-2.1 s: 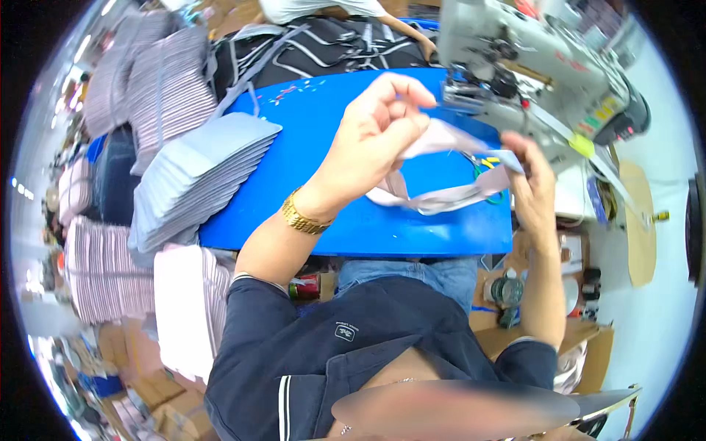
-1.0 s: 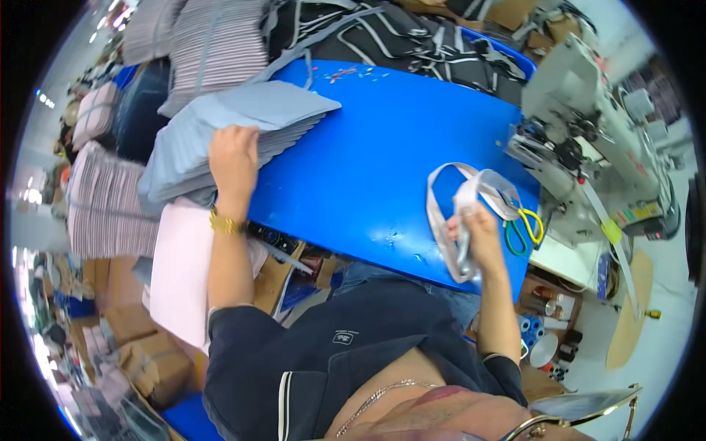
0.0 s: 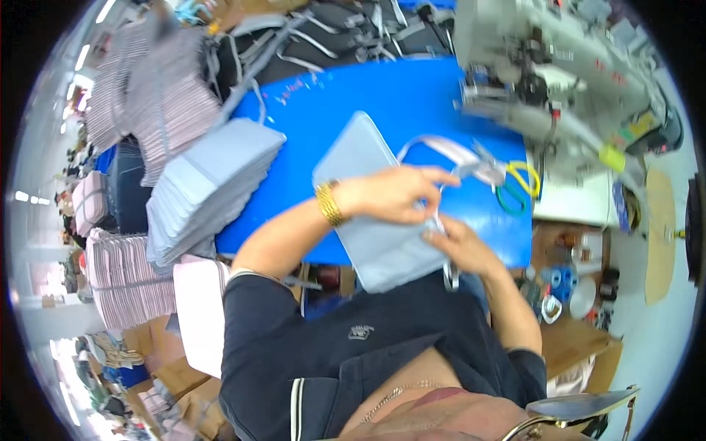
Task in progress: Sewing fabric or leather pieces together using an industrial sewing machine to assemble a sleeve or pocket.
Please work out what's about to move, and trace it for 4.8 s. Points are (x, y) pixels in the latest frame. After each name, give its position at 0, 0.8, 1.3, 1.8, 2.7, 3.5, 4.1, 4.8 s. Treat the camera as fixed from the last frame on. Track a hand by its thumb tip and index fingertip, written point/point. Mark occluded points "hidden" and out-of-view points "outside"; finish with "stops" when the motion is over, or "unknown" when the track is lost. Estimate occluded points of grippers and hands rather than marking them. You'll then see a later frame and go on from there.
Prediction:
pink and gray zipper loop: (443, 185) (434, 171) (436, 171) (437, 174) (438, 174) (411, 119) (443, 156) (473, 198)
gray-lined fabric panel: (375, 209) (361, 204) (372, 203) (384, 208) (380, 209) (398, 196) (453, 139) (441, 132)
left hand: (426, 216)/(423, 211) (412, 199)/(408, 192) (411, 191)/(409, 184) (415, 194)/(409, 187) (418, 198)/(412, 188) (400, 144)/(401, 142) (455, 92)/(455, 88) (443, 69)/(453, 61)
right hand: (425, 234)/(421, 214) (425, 220)/(422, 210) (428, 219)/(427, 207) (430, 224)/(430, 211) (433, 221)/(429, 215) (457, 207)/(456, 206) (503, 163)/(503, 179) (486, 145)/(474, 153)

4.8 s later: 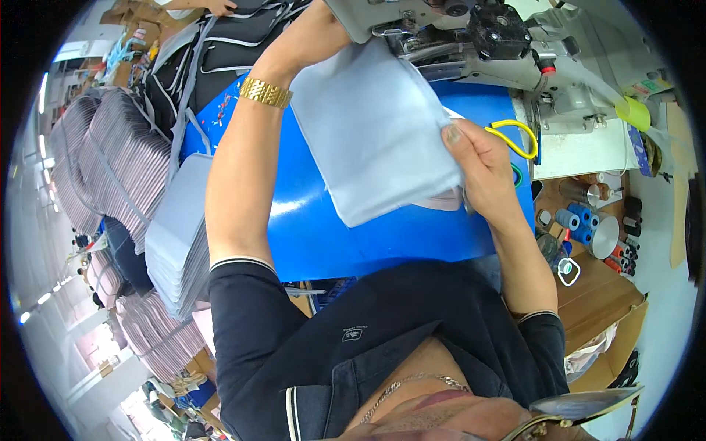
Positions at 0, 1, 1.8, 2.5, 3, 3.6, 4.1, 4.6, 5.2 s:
pink and gray zipper loop: (443, 198) (405, 166) (425, 101) (425, 100) (399, 146) (405, 138) (418, 88) (303, 195) (352, 154)
gray-lined fabric panel: (375, 130) (343, 69) (345, 136) (345, 143) (316, 95) (295, 101) (389, 165) (381, 169) (353, 111)
left hand: (364, 27)/(376, 11) (352, 97)/(395, 73) (415, 132)/(408, 92) (387, 207)/(429, 179) (354, 125)/(409, 103) (366, 93)/(392, 69) (439, 149)/(420, 84) (407, 280)/(436, 262) (371, 195)/(421, 172)
right hand: (444, 130)/(432, 141) (410, 100)/(398, 89) (421, 97)/(418, 86) (420, 94)/(404, 85) (414, 91)/(398, 81) (409, 94)/(400, 81) (414, 96)/(397, 81) (413, 95)/(393, 76) (411, 89)/(390, 77)

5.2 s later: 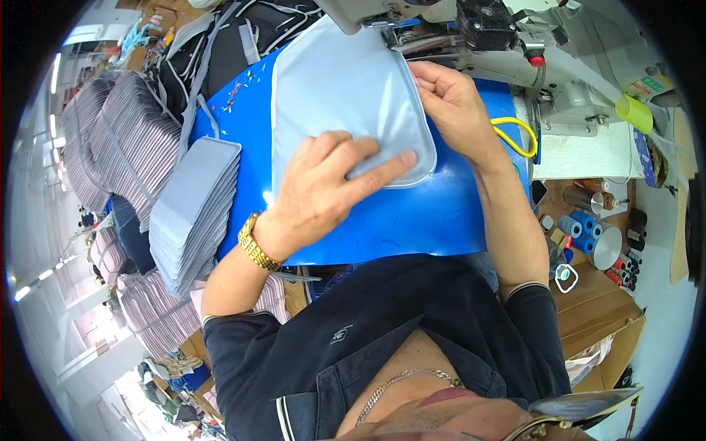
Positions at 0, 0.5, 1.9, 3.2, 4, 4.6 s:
pink and gray zipper loop: (346, 141) (390, 112) (433, 142) (415, 176) (386, 102) (414, 109)
gray-lined fabric panel: (347, 99) (316, 59) (364, 135) (357, 103) (314, 89) (389, 189)
left hand: (361, 179)/(408, 159) (334, 100)/(394, 84) (375, 203)/(376, 157) (364, 170)/(405, 149) (342, 83)/(388, 60) (399, 86)/(394, 62)
right hand: (405, 80)/(387, 69) (403, 83)/(386, 71) (435, 146)/(426, 126) (427, 162)/(411, 161) (400, 79)/(402, 96) (411, 148)/(415, 151)

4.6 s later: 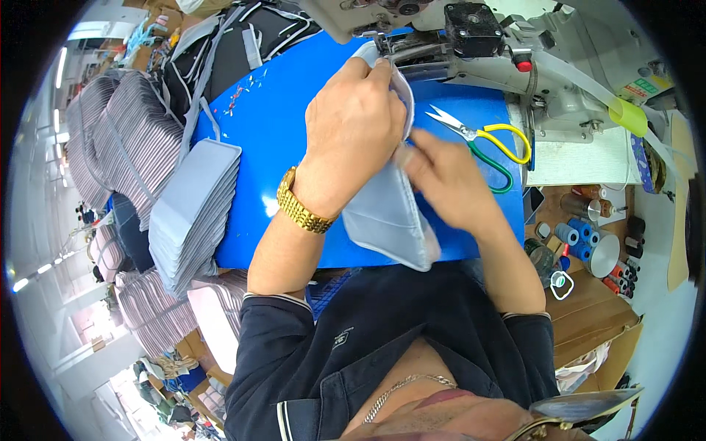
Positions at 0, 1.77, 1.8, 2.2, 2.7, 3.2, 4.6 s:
pink and gray zipper loop: (406, 116) hidden hidden hidden (342, 136) (380, 133) hidden
gray-lined fabric panel: (381, 193) (342, 129) (338, 127) (316, 97) (329, 70) (338, 69) (336, 203)
left hand: (391, 93)/(387, 70) (295, 176)/(302, 162) (290, 174)/(296, 159) (250, 120)/(259, 113) (277, 97)/(287, 91) (380, 140)/(355, 99) (384, 283)/(384, 254)
right hand: (402, 153)/(407, 156) (400, 111)/(386, 82) (399, 110)/(384, 82) (401, 88)/(385, 81) unknown

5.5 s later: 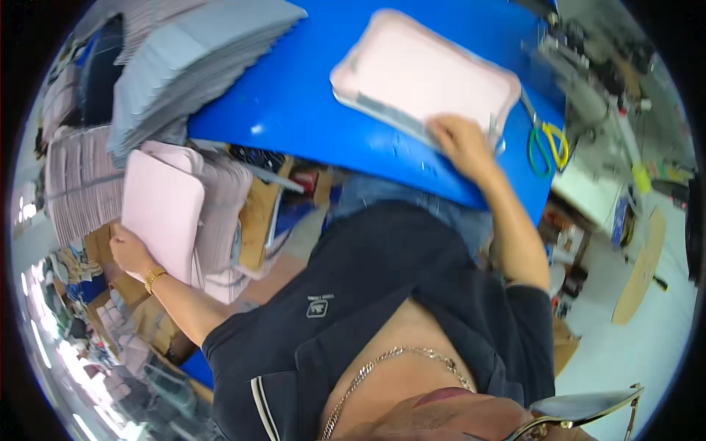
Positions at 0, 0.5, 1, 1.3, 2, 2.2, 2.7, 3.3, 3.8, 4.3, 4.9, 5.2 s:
pink and gray zipper loop: (408, 121) (413, 127) (407, 151) (451, 116) (484, 97) (486, 100) (496, 113) (530, 80) (540, 70) (535, 74) (528, 56) (534, 52)
gray-lined fabric panel: (425, 79) (438, 82) (432, 110) (441, 128) (458, 114) (462, 117) (457, 136) (494, 102) (510, 84) (504, 71) (500, 37) (518, 18)
pink padded fabric panel: (161, 215) (212, 100) (489, 44) (488, 95) (475, 64) (484, 67) (548, 114) (579, 146) (590, 125) (576, 128) (562, 76) (562, 63)
left hand: (120, 222)/(124, 235) (89, 176)/(97, 169) (391, 32)/(399, 25) (430, 73)/(426, 72) (468, 84)/(457, 64) (473, 84)/(459, 65) (484, 73)/(482, 61) (521, 36)/(521, 35) (529, 26)/(531, 21) (538, 13)/(546, 14) outside (524, 70)/(526, 55)
right hand: (432, 130)/(433, 128) (425, 136)/(428, 128) (435, 170)/(442, 166) (501, 130)/(516, 126) (525, 113)/(537, 114) (525, 116)/(538, 121) (513, 125)/(510, 113) (539, 87)/(529, 67) (550, 78)/(541, 58) (549, 67)/(542, 55) (549, 59)/(538, 53) (542, 66)/(535, 61)

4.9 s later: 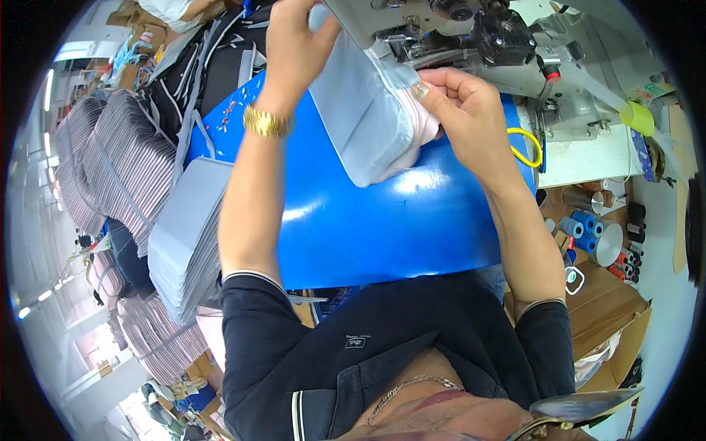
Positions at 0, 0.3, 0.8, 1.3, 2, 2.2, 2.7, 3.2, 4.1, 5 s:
pink and gray zipper loop: (403, 97) (396, 99) (391, 89) (381, 71) (374, 55) (369, 48) (419, 136) (408, 120) (403, 111) (393, 80)
gray-lined fabric panel: (359, 110) (347, 79) (339, 74) (337, 68) (321, 89) (309, 112) (383, 191) (347, 145) (321, 101) (326, 88)
pink padded fabric panel: (426, 123) (413, 103) (412, 100) (410, 99) (406, 79) (415, 101) (435, 159) (431, 162) (414, 117) (417, 97)
left hand: (342, 19)/(337, 4) (398, 136)/(384, 121) (400, 139)/(397, 96) (375, 131)/(402, 102) (404, 89)/(406, 73) (409, 83)/(403, 71) (401, 83)/(399, 66) (417, 159)/(416, 127) (391, 94)/(395, 77) (396, 140)/(412, 117)
right hand: (419, 85)/(410, 84) (416, 107)/(413, 98) (394, 117)/(413, 110) (375, 121)/(376, 141) (375, 104)/(369, 115) (386, 96)/(376, 114) (403, 98)/(420, 114) (417, 157)/(437, 164) (410, 105)/(430, 122) (391, 124)/(390, 138)

